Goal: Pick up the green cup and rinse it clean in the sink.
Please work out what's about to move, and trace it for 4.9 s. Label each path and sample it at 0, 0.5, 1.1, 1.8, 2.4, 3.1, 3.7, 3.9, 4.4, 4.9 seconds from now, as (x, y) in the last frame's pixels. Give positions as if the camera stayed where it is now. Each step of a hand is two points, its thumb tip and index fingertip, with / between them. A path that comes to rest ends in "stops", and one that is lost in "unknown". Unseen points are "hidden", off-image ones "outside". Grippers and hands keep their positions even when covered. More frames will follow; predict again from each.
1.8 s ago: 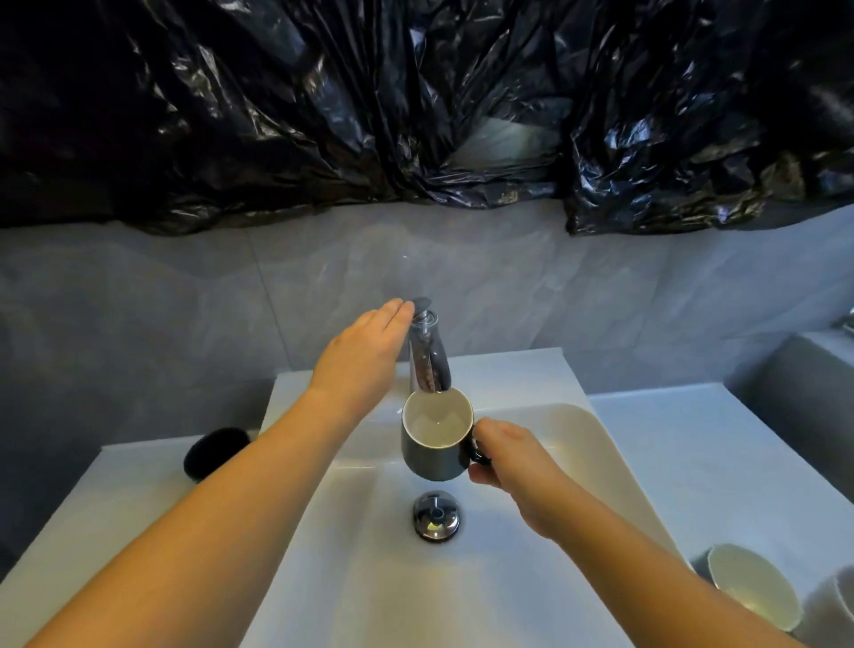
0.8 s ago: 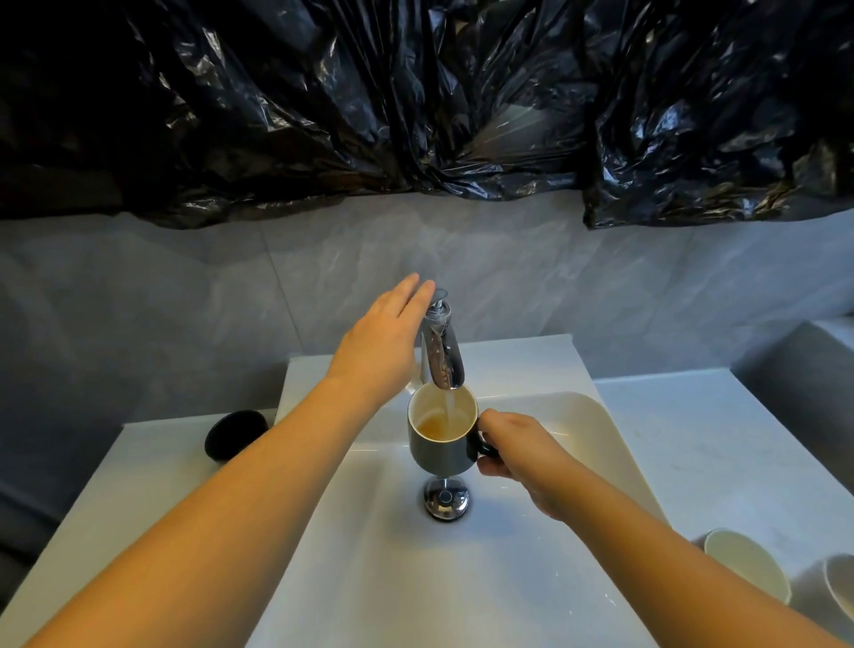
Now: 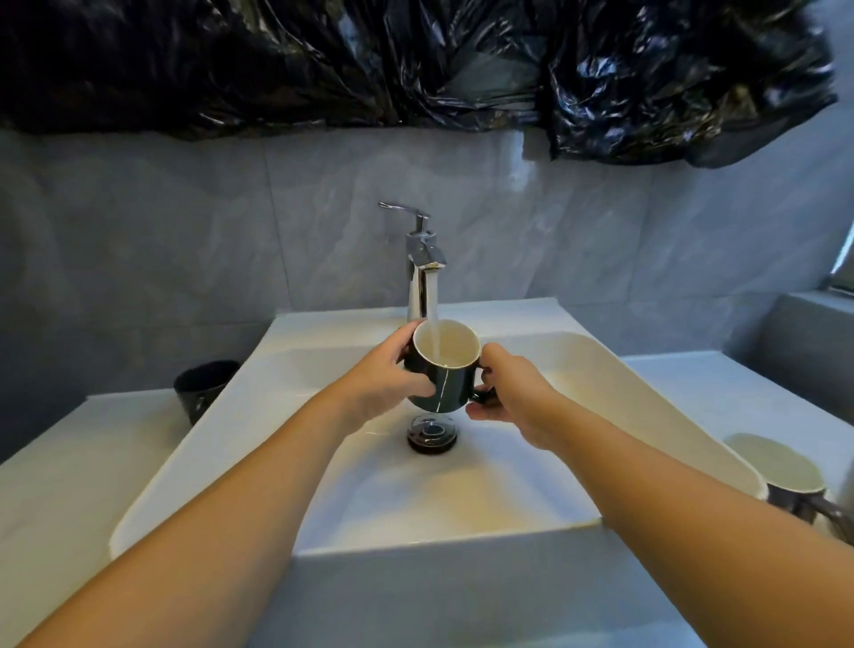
dark green mug: (444, 366) (437, 347) (445, 350) (442, 370) (448, 373) (449, 356) (443, 351) (439, 352) (438, 360) (448, 355)
left hand: (433, 391)/(438, 332) (439, 386)/(430, 315) (451, 357)/(432, 309) (433, 323)/(442, 351) (439, 327)/(447, 373) (422, 337)/(439, 342) (412, 334)/(428, 341) (417, 336)/(428, 338) (425, 323)/(432, 337) (419, 340)/(430, 339)
right hand: (480, 355)/(471, 375) (479, 361)/(468, 377) (483, 332)/(473, 341) (480, 348)/(471, 357) (484, 361)/(464, 383) (485, 316)/(483, 327) (438, 373)/(458, 313) (441, 345)/(450, 323) (430, 399)/(448, 327) (442, 348)/(454, 336)

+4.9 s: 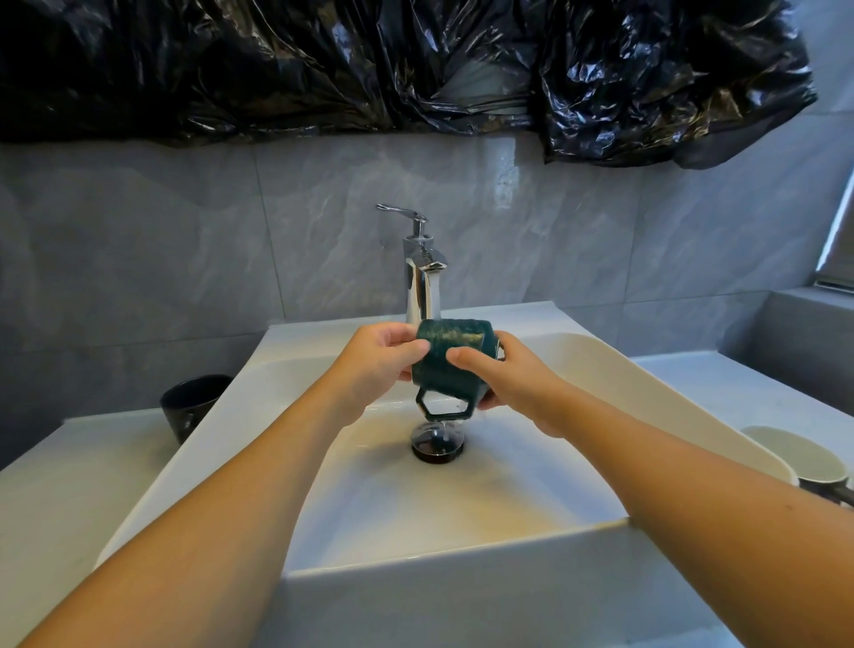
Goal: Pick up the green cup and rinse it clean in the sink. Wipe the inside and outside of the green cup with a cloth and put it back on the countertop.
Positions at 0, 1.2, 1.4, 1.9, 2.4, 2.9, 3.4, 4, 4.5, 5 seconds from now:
dark green mug: (454, 358) (478, 354) (476, 350) (461, 360) (438, 367) (448, 355) (453, 360) (416, 398) (385, 415) (393, 421)
left hand: (423, 344)/(433, 343) (434, 339)/(452, 340) (435, 334)/(455, 331) (437, 352)/(441, 331) (429, 343)/(441, 366) (392, 255)/(396, 189) (390, 277)/(393, 224) (416, 454)/(403, 381) (276, 459)/(294, 438) outside
right hand: (448, 350)/(458, 339) (484, 328)/(463, 347) (487, 327)/(460, 346) (443, 365)/(476, 331) (410, 377)/(431, 336) (433, 344)/(455, 322) (438, 348)/(463, 327) (407, 380)/(414, 379) (365, 395)/(418, 383) (370, 406)/(435, 388)

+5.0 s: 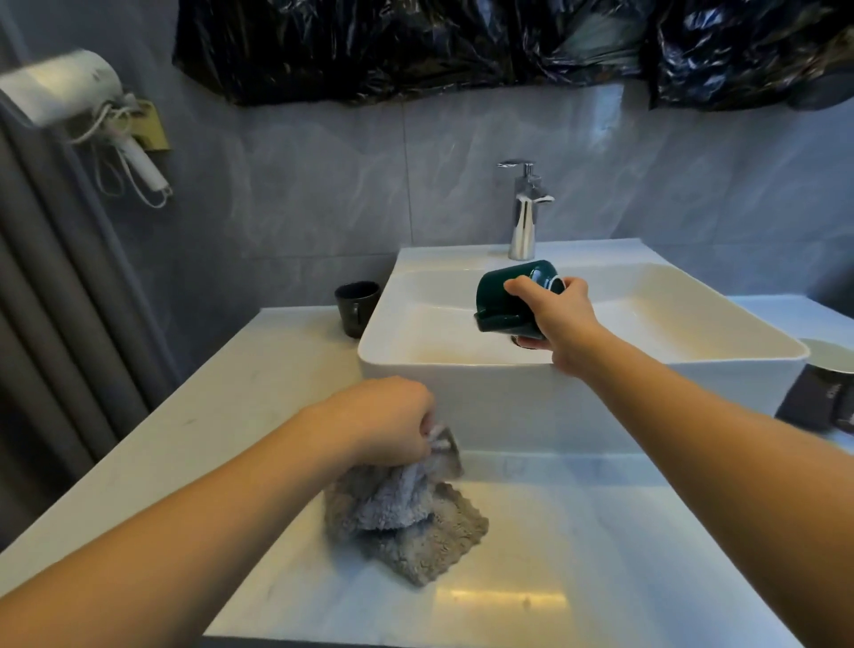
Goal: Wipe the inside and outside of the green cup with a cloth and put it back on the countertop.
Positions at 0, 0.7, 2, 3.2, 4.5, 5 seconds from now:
dark green mug: (515, 299) (583, 271) (576, 298) (556, 311) (554, 277) (588, 265)
fluffy grey cloth: (400, 505) (477, 399) (498, 418) (529, 430) stops
left hand: (419, 436)/(414, 436) (496, 259)/(485, 263) (533, 270)/(545, 256) (507, 283)/(507, 260) (494, 270)/(486, 253) (531, 279)/(536, 252)
right hand: (505, 285)/(543, 283) (585, 259)/(612, 258) (561, 281)/(568, 277) (571, 319)/(581, 308) (546, 279)/(581, 251) (576, 270)/(621, 258)

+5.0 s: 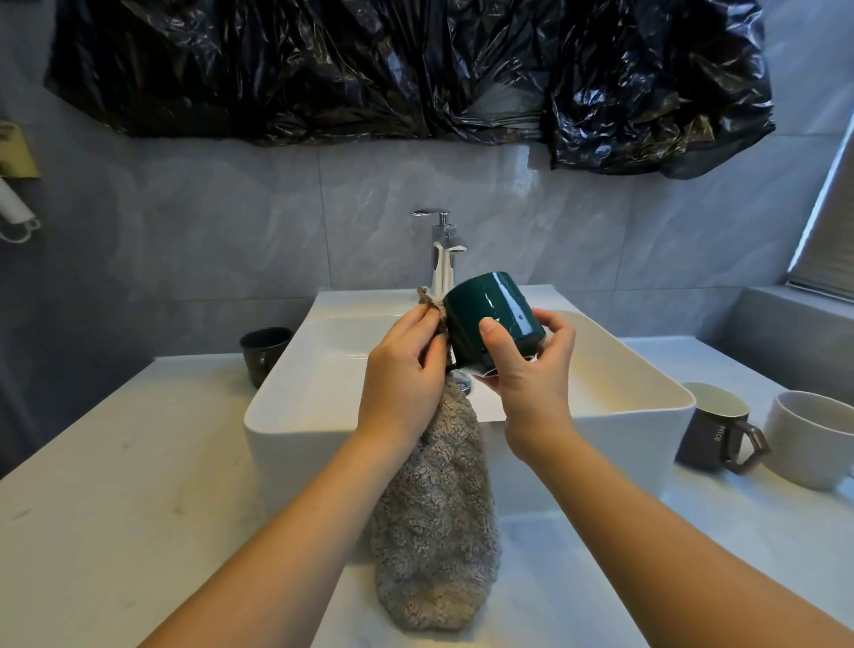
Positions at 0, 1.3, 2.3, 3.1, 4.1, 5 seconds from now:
dark green mug: (491, 319) (499, 320) (513, 322) (516, 319) (497, 337) (514, 343)
fluffy grey cloth: (436, 497) (432, 513) (446, 491) (458, 486) (467, 489) (463, 494)
left hand: (436, 333)/(441, 304) (457, 365)/(464, 343) (462, 351)/(486, 304) (496, 335)/(478, 276) (480, 367)/(468, 295) (489, 375)/(499, 311)
right hand: (478, 326)/(523, 312) (491, 319)/(531, 317) (501, 318)/(500, 318) (502, 316)/(498, 319) (515, 317)/(499, 329) (508, 315)/(486, 334)

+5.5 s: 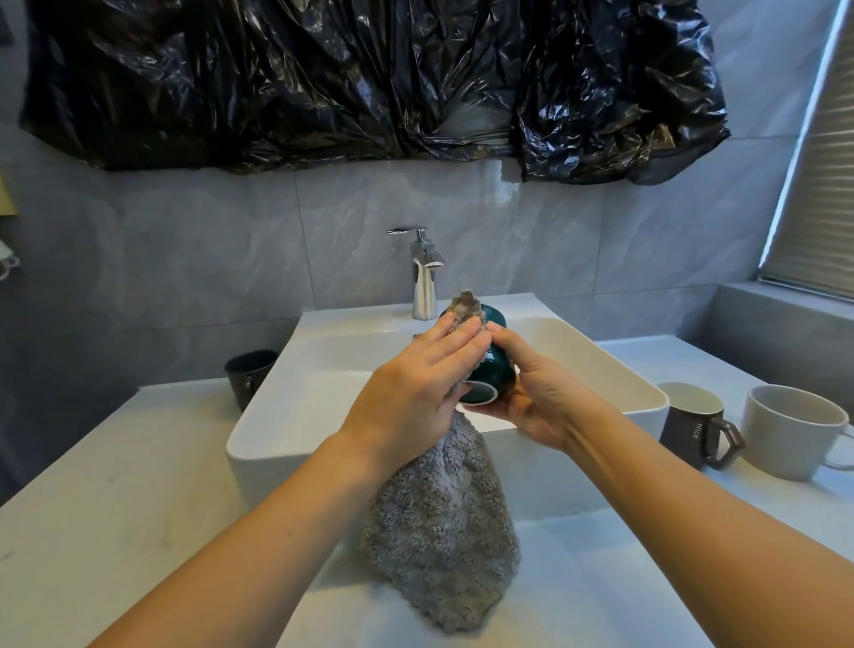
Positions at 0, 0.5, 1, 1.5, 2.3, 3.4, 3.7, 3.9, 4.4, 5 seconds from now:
dark green mug: (491, 355) (486, 351) (485, 353) (486, 358) (478, 360) (586, 527) (600, 536) (612, 549) (622, 553) (622, 543)
fluffy grey cloth: (443, 505) (439, 504) (436, 504) (439, 507) (444, 523) outside outside outside outside outside
left hand: (456, 383)/(483, 327) (461, 383)/(471, 310) (460, 377)/(474, 298) (475, 388)/(478, 304) (465, 402)/(452, 319) (586, 607)/(575, 486) (601, 606)/(574, 478) (559, 593)/(577, 492) (562, 578)/(572, 504) (595, 618)/(568, 511)
right hand: (480, 326)/(461, 344) (494, 334)/(472, 352) (488, 328)/(470, 345) (479, 329)/(466, 351) (502, 338)/(483, 349) (639, 526)/(634, 506) (642, 543)/(655, 518) (648, 539)/(669, 522) (648, 566)/(674, 553) (641, 558)/(668, 554)

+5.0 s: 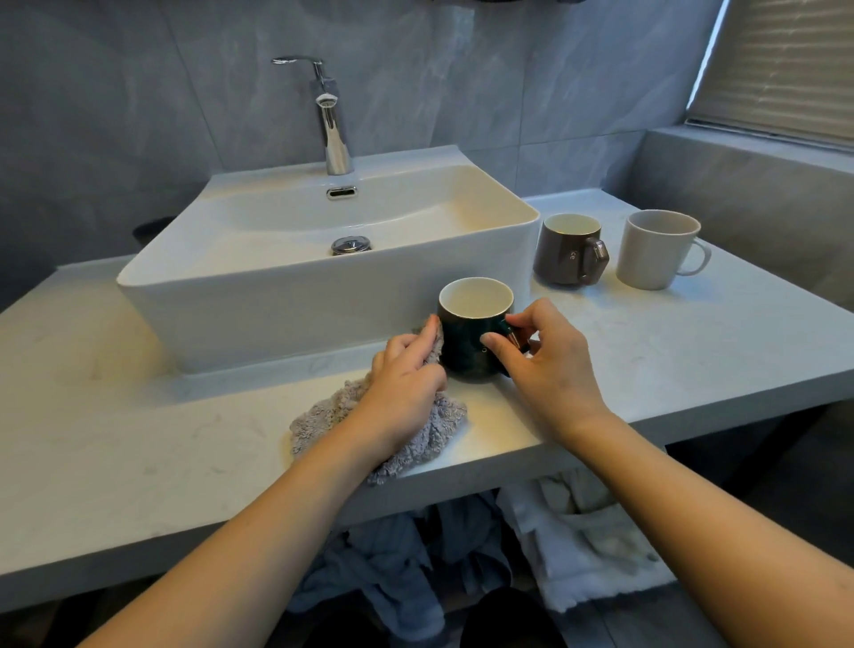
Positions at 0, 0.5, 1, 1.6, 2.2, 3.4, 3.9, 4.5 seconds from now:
dark green mug: (476, 327) (478, 320) (484, 319) (480, 311) (487, 312) (473, 308) (455, 322) (453, 333)
fluffy grey cloth: (384, 422) (372, 408) (438, 408) (429, 410) (439, 410) (455, 412) (400, 407) (353, 373)
left hand: (441, 375)/(440, 312) (457, 375)/(452, 312) (432, 354)/(456, 311) (471, 336)/(483, 318) (433, 373)/(474, 327) (481, 338)/(481, 314) (394, 375)/(425, 354) (421, 375)/(419, 375)
right hand: (489, 336)/(511, 332) (511, 332)/(515, 307) (515, 323)/(514, 333) (510, 330)/(504, 346) (514, 328)/(509, 335) (494, 322)/(485, 277) (457, 326)/(493, 315) (447, 345)/(420, 281)

